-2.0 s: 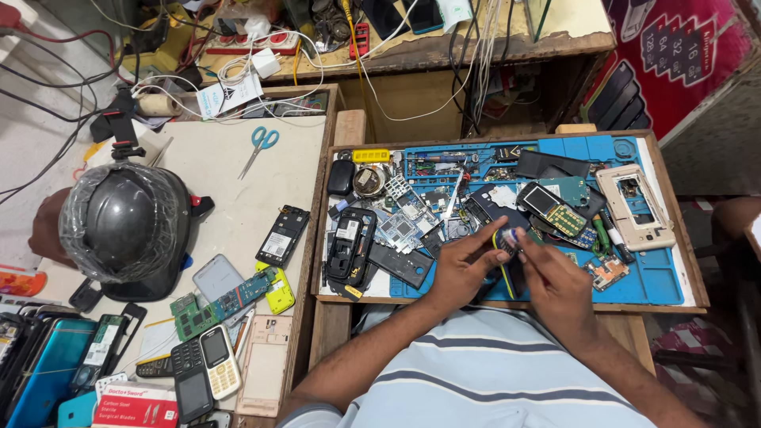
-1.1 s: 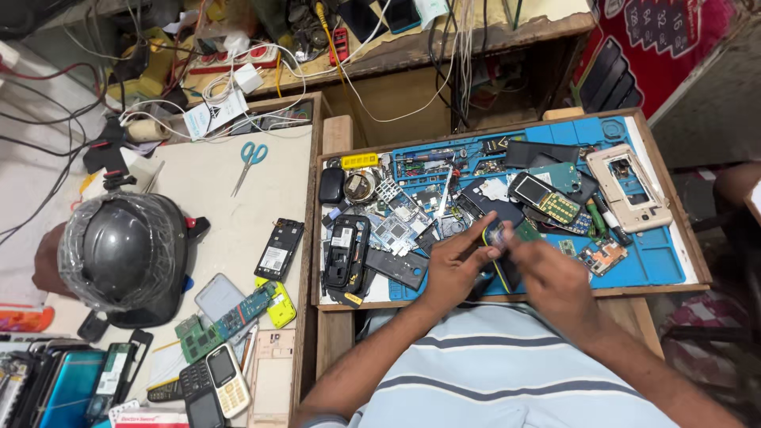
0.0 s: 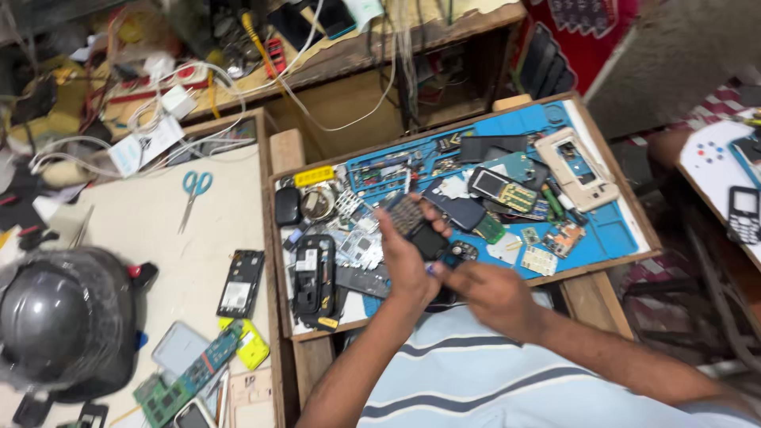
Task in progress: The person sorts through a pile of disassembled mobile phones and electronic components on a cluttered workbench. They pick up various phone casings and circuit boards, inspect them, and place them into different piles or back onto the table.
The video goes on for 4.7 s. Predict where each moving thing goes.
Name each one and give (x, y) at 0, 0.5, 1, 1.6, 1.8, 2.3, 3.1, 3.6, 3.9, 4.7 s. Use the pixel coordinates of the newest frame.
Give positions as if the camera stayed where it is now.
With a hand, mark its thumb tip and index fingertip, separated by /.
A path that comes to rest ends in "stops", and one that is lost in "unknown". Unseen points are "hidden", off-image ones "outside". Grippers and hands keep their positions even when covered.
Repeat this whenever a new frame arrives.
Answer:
purple and pink toothbrush: (438, 271) (456, 237) (567, 192) (633, 165) (629, 167) (626, 165) stops
black keypad phone casing: (417, 228) (407, 228) (432, 219) (463, 253) (465, 258) (468, 260) (459, 261) (461, 259) (458, 261) (462, 256)
left hand: (375, 211)/(418, 201) (367, 215)/(400, 210) (407, 202)/(431, 194) (452, 217)/(468, 222) (459, 221)/(472, 228) (461, 224)/(475, 230) (449, 224)/(463, 229) stops
right hand: (470, 284)/(436, 264) (477, 261)/(450, 235) (552, 198)/(559, 163) (637, 179)/(642, 180) (633, 180)/(640, 185) (631, 179)/(636, 183) (622, 177)/(629, 181) (629, 175)/(634, 181) (626, 177)/(631, 180) (611, 170)/(625, 192)

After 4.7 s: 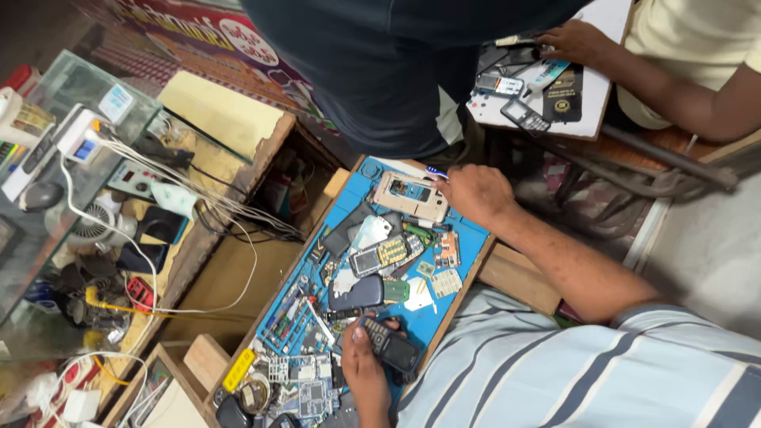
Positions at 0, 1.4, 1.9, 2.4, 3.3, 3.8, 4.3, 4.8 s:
purple and pink toothbrush: (436, 174) (431, 173) (434, 170) (427, 169) (424, 168) (421, 164) (386, 242) (365, 298)
black keypad phone casing: (388, 345) (383, 330) stops
left hand: (356, 329)/(375, 316) (292, 339)/(280, 337) (254, 344)/(226, 355) (236, 346)/(203, 359) (237, 348)/(206, 358) (235, 350)/(207, 358) (235, 356)/(210, 365) (231, 360)/(212, 371)
right hand: (434, 185)/(458, 189) (429, 184)/(452, 183) (430, 181)/(453, 182) (424, 181)/(449, 179) (422, 181)/(446, 177) (426, 182)/(426, 157) (394, 254)/(381, 247) (381, 308)/(352, 286)

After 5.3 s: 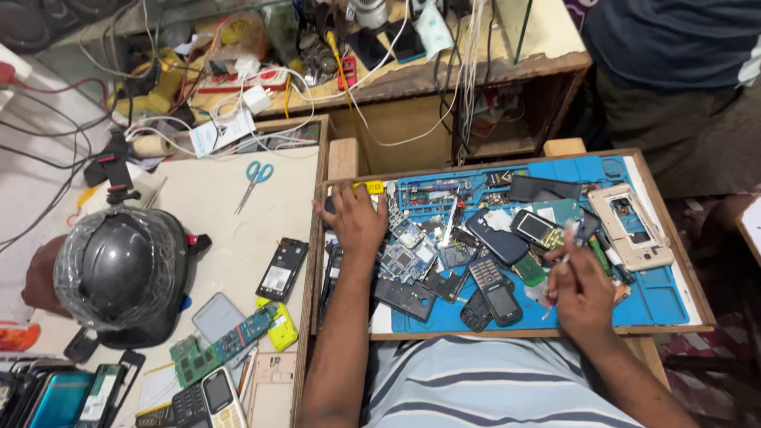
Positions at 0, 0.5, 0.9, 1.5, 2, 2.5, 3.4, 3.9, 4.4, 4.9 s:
purple and pink toothbrush: (567, 250) (568, 244) (564, 241) (558, 239) (554, 246) (707, 246) (531, 281) (547, 281) (563, 270) (542, 261)
left hand: (382, 199)/(361, 190) (382, 200)/(358, 194) (392, 201)/(368, 203) (387, 199)/(361, 192) (392, 205)/(361, 188) (460, 164)/(427, 180) (444, 170)/(409, 190) (446, 175)/(418, 188) (450, 170)/(424, 191) (438, 175)/(416, 186)
right hand: (562, 267)/(567, 232) (565, 261)/(564, 233) (563, 263)/(560, 266) (564, 271)/(548, 243) (564, 262)/(559, 232) (705, 272)/(697, 249) (531, 304)/(511, 286) (533, 296)/(516, 283) (550, 286)/(534, 266) (531, 291)/(518, 266)

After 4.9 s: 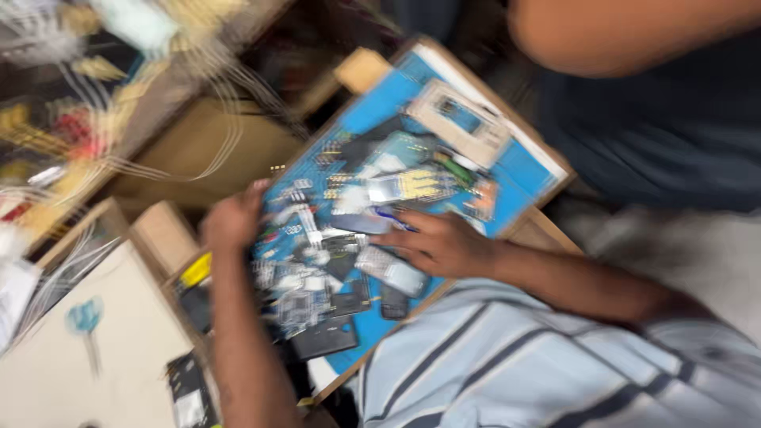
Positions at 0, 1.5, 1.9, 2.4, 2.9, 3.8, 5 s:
purple and pink toothbrush: (395, 219) (399, 209) (404, 203) (395, 206) (396, 208) (402, 218) (436, 190)
left hand: (263, 181)/(255, 199) (343, 245)/(317, 226) (343, 244)/(320, 223) (344, 243)/(320, 224) (344, 244)/(321, 223) (336, 244)/(325, 239) (346, 231)/(336, 224)
right hand: (403, 251)/(376, 240) (404, 229)/(392, 195) (406, 225)/(398, 184) (404, 227)/(391, 189) (402, 228)/(390, 192) (407, 233)/(396, 203) (438, 206)/(434, 170)

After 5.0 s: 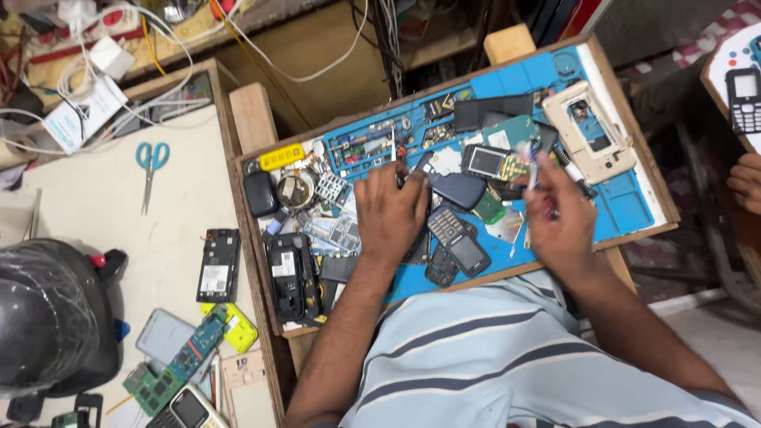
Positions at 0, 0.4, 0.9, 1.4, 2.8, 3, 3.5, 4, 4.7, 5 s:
purple and pink toothbrush: (534, 176) (559, 167) (511, 159) (504, 165) (493, 160) (494, 167) (491, 175) (487, 182) (484, 187) (472, 187)
phone circuit board with screen and gold keypad contacts: (497, 164) (497, 164) (497, 164) (497, 164) (497, 164) (497, 164) (497, 164) (463, 186) (454, 186) (442, 182)
left hand: (427, 185)/(420, 175) (466, 243)/(444, 183) (463, 280)/(459, 199) (445, 266)/(458, 214) (446, 268)/(442, 205) (451, 271)/(448, 206) (456, 253)/(437, 186) (453, 202)/(438, 157) (441, 201)/(422, 167) (430, 181)/(416, 160)
right hand: (529, 192)/(541, 155) (532, 176)/(549, 145) (504, 187)/(515, 152) (498, 193)/(510, 163) (499, 196)/(506, 165) (497, 197)/(504, 168) (499, 197)/(497, 170) (478, 206)/(487, 173) (476, 212)/(480, 178) (463, 203)/(467, 177)

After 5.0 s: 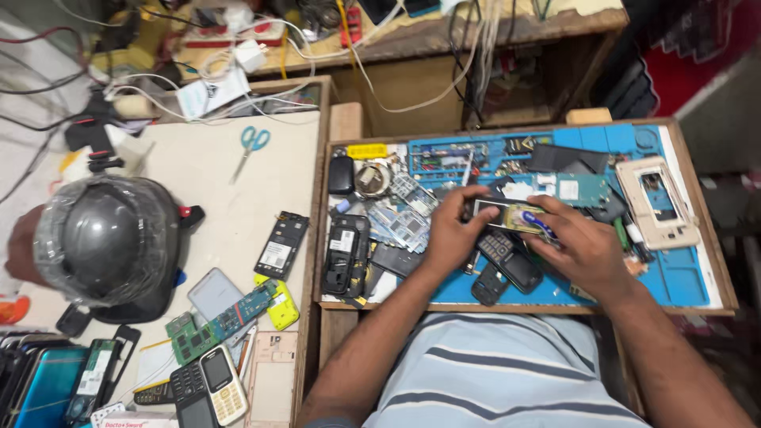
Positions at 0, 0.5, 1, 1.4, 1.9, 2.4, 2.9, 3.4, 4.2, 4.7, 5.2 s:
purple and pink toothbrush: (539, 226) (559, 228) (529, 200) (517, 207) (529, 189) (523, 194) (497, 210) (527, 191) (524, 188) (512, 194) (485, 213)
phone circuit board with screen and gold keypad contacts: (508, 216) (506, 215) (500, 200) (497, 202) (493, 203) (492, 201) (494, 203) (491, 200) (491, 201) (494, 204) (496, 205)
left hand: (497, 213)/(487, 192) (496, 215)/(496, 198) (486, 207)/(489, 191) (483, 205)/(485, 190) (491, 213)/(494, 185) (484, 210)/(486, 184) (487, 213)/(489, 187) (487, 206)/(489, 184) (487, 206)/(493, 184) (489, 215)/(494, 189) (493, 222)/(495, 187)
right hand: (527, 239)/(537, 216) (536, 234)/(553, 209) (539, 230)/(521, 204) (535, 227)/(521, 202) (536, 223)/(521, 196) (539, 229)/(514, 202) (530, 229)/(504, 206) (542, 219)/(530, 188) (535, 221)/(515, 199) (534, 229)/(505, 203) (517, 234)/(495, 212)

